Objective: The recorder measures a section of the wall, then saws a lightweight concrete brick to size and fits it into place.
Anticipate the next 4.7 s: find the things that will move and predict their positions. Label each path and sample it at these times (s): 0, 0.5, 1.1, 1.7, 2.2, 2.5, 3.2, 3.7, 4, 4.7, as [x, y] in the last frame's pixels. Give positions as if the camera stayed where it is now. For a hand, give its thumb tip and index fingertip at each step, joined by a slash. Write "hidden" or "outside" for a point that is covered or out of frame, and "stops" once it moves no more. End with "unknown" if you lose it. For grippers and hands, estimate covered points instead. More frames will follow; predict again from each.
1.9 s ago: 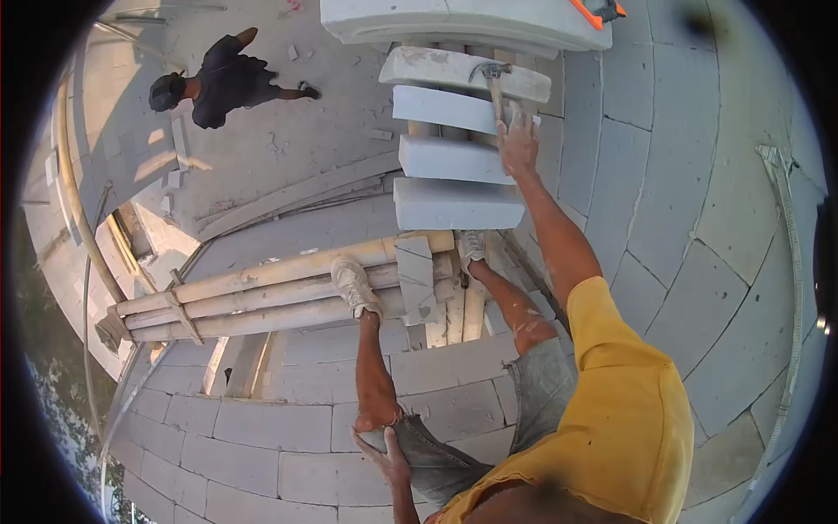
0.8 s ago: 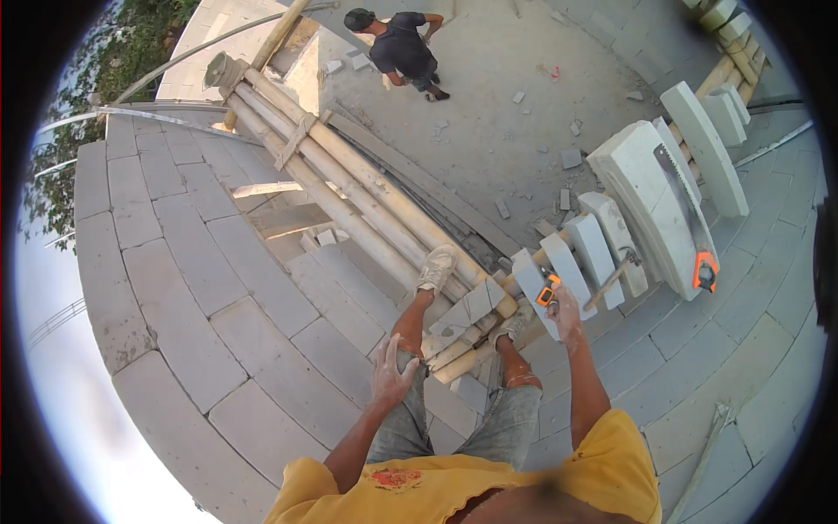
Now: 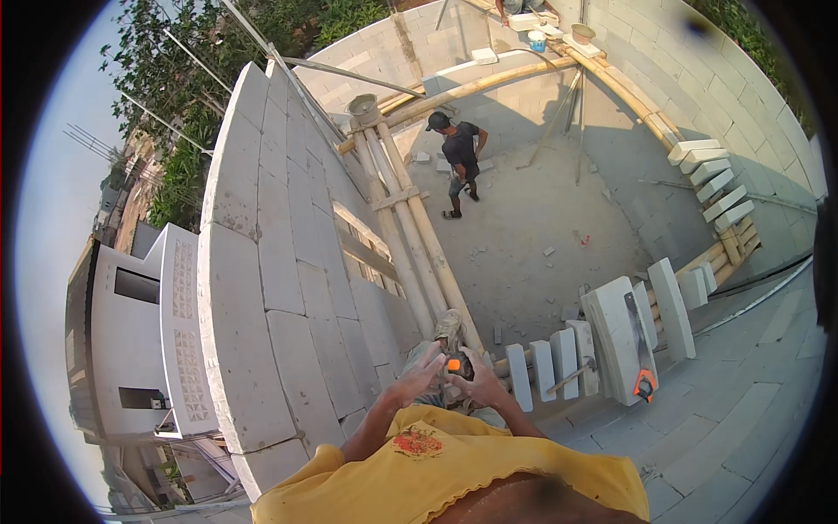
orange and black tape measure: [457, 364] [553, 361] [482, 276] [420, 176] [303, 119] [280, 97] [282, 76] [282, 107] [290, 101] [280, 96]
left hand: [444, 356]/[437, 347] [192, 256]/[180, 257] [206, 262]/[202, 266] [199, 206]/[191, 217] [277, 107]/[268, 110] [281, 89]/[281, 96] [281, 72]/[276, 85] [297, 123]/[303, 129] [289, 101]/[296, 107] [283, 96]/[285, 102]
right hand: [447, 378]/[461, 348] [555, 342]/[553, 350] [474, 267]/[480, 274] [409, 179]/[424, 175] [296, 121]/[299, 123] [276, 100]/[280, 102] [280, 73]/[279, 80] [288, 52]/[291, 56] [287, 75]/[290, 79] [282, 76]/[284, 79]

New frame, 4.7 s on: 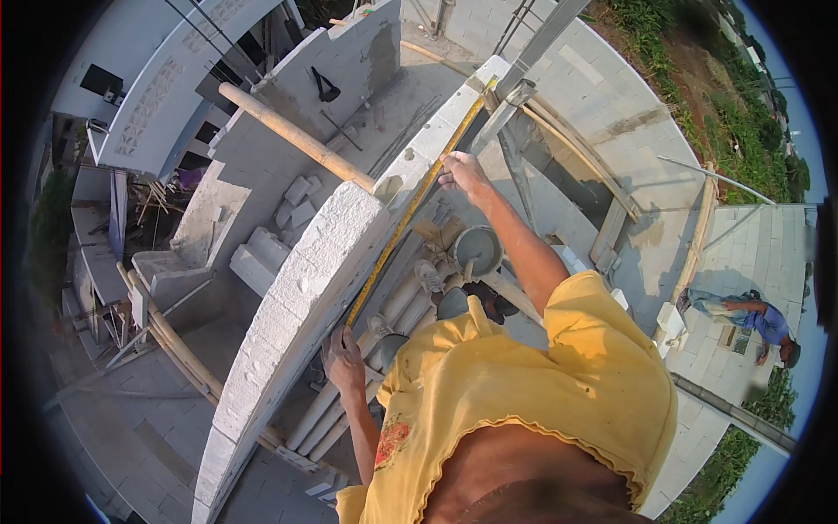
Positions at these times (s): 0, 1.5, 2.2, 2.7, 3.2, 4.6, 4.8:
orange and black tape measure: [342, 341] [352, 296] [346, 290] [346, 288] [345, 291] [367, 289] [373, 301]
left hand: [347, 331]/[345, 330] [361, 284]/[355, 282] [355, 283]/[349, 285] [353, 279]/[347, 278] [353, 283]/[346, 284] [374, 283]/[370, 281] [379, 294]/[377, 289]
right hand: [440, 156]/[437, 163] [466, 130]/[465, 138] [424, 171]/[423, 178] [430, 191]/[430, 197] [495, 303]/[496, 298] [440, 139]/[432, 143] [450, 129]/[443, 129]

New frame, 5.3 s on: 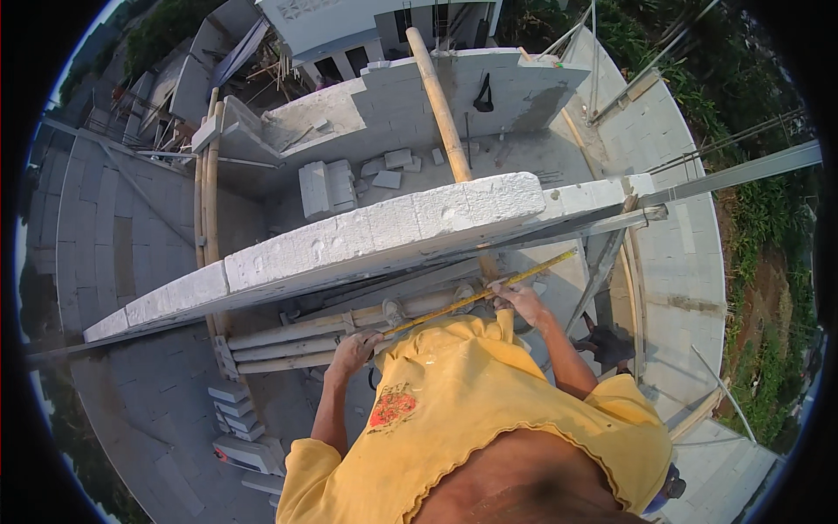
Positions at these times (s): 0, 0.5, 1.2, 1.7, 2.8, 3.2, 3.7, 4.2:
orange and black tape measure: [371, 341] [323, 349] [329, 401] [374, 411] [389, 436] [383, 436] [375, 438] [275, 439]
left hand: [380, 336]/[377, 336] [333, 345]/[333, 347] [341, 375]/[337, 384] [371, 404]/[368, 410] [365, 426]/[376, 424] [355, 430]/[367, 426] [350, 442]/[361, 435] [262, 443]/[268, 437]
right hand: [495, 285]/[492, 290] [479, 287]/[474, 289] [484, 362]/[489, 356] [514, 340]/[512, 330] [363, 315]/[362, 302] [366, 307]/[366, 291] [310, 323]/[316, 310] [249, 329]/[251, 319]

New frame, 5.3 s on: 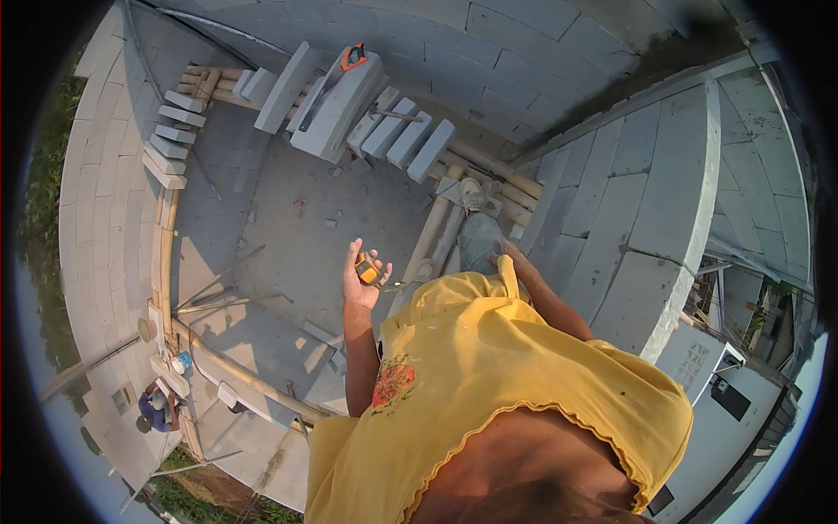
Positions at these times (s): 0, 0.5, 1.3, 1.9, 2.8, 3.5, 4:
orange and black tape measure: [368, 270] [452, 190] [465, 141] [357, 118] hidden hidden [330, 105]
light grey concrete brick: [431, 149] [431, 149] [431, 149] [431, 149] [440, 159] [416, 146] [387, 144]
left hand: [350, 244]/[359, 239] [436, 173]/[425, 177] [474, 223]/[451, 243] [480, 229]/[469, 249] [466, 227]/[457, 247] [415, 225]/[422, 234] [370, 191]/[372, 182]
right hand: [487, 252]/[494, 235] [450, 222]/[433, 186] [475, 157]/[465, 146] [368, 122]/[355, 119] [455, 155]/[431, 151] [426, 124]/[420, 122] [399, 103]/[404, 123]

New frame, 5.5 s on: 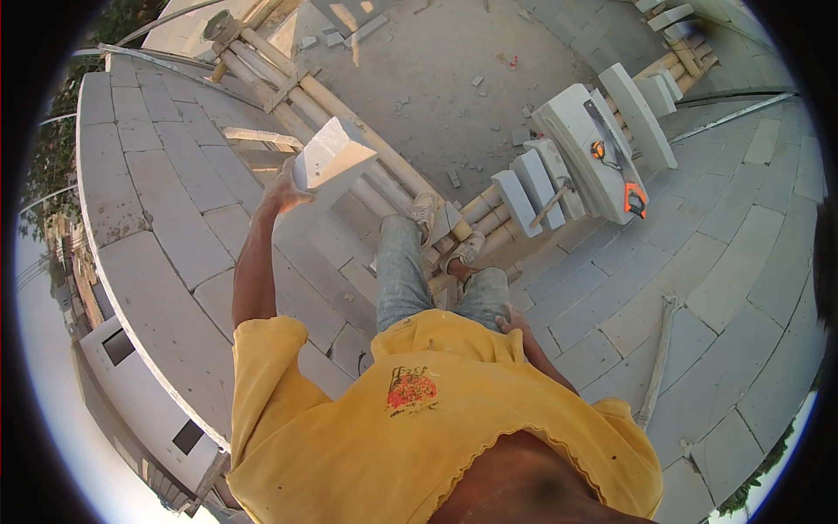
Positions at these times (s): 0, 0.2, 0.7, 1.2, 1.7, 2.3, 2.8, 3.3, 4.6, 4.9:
light grey concrete brick: [327, 164] [332, 162] [355, 154] [370, 152] [361, 165] [345, 158] stops
hand saw with orange handle: [618, 160] [618, 160] [618, 160] [629, 153] [626, 152] [591, 145] [417, 140] [400, 155] [404, 159] [394, 154]
left hand: [313, 200]/[298, 157] [323, 185]/[310, 147] [343, 172]/[331, 143] [357, 189]/[340, 160] [356, 180]/[339, 153] [344, 171]/[332, 143] [355, 167]/[341, 141] [369, 147]/[353, 124] stops
right hand: [494, 320]/[506, 303] [538, 288]/[547, 272] [630, 220]/[641, 208] [636, 218]/[646, 203] [637, 204]/[643, 197] [570, 179]/[575, 176] [442, 185]/[447, 175] [422, 186]/[427, 175] [435, 190]/[437, 177] [423, 185]/[426, 171]

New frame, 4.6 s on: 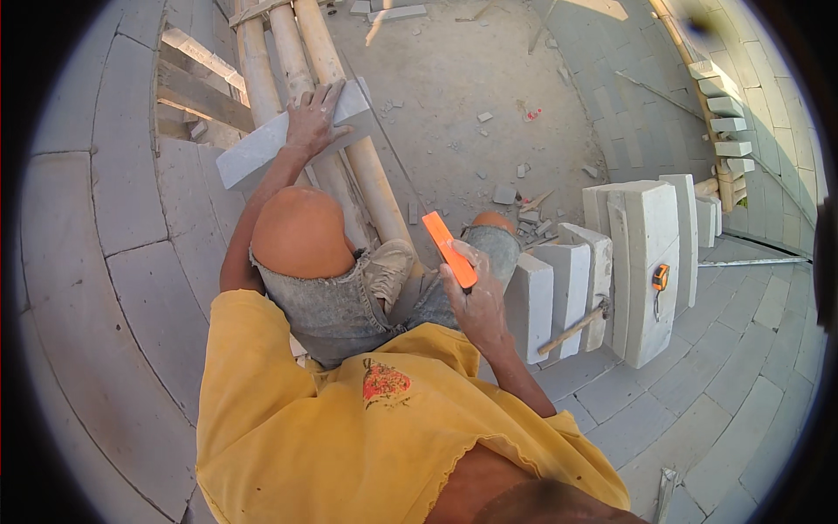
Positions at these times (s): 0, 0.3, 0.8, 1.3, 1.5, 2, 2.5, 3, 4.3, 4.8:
light grey concrete brick: [297, 135] [295, 133] [297, 129] [295, 127] [294, 128] [291, 126] [285, 124] [291, 119] [294, 119] [298, 122]
hand saw with orange handle: [405, 177] [391, 158] [405, 167] [389, 154] [372, 117] [388, 149] [396, 182] [390, 155] [379, 122] [371, 98]
left hand: [347, 128]/[341, 80] [344, 125]/[338, 77] [353, 122]/[344, 74] [347, 123]/[341, 74] [345, 132]/[337, 85] [342, 108]/[334, 63] [340, 116]/[331, 70] [346, 116]/[338, 69] [351, 110]/[347, 65] [354, 126]/[350, 80]
right hand: [443, 269]/[457, 243] [425, 251]/[444, 223] [442, 267]/[460, 239] [420, 238]/[436, 209] [392, 188]/[408, 168] [422, 235]/[438, 210] [428, 267]/[443, 240] [418, 242]/[433, 214] [405, 180]/[422, 162] [384, 152]/[401, 139]

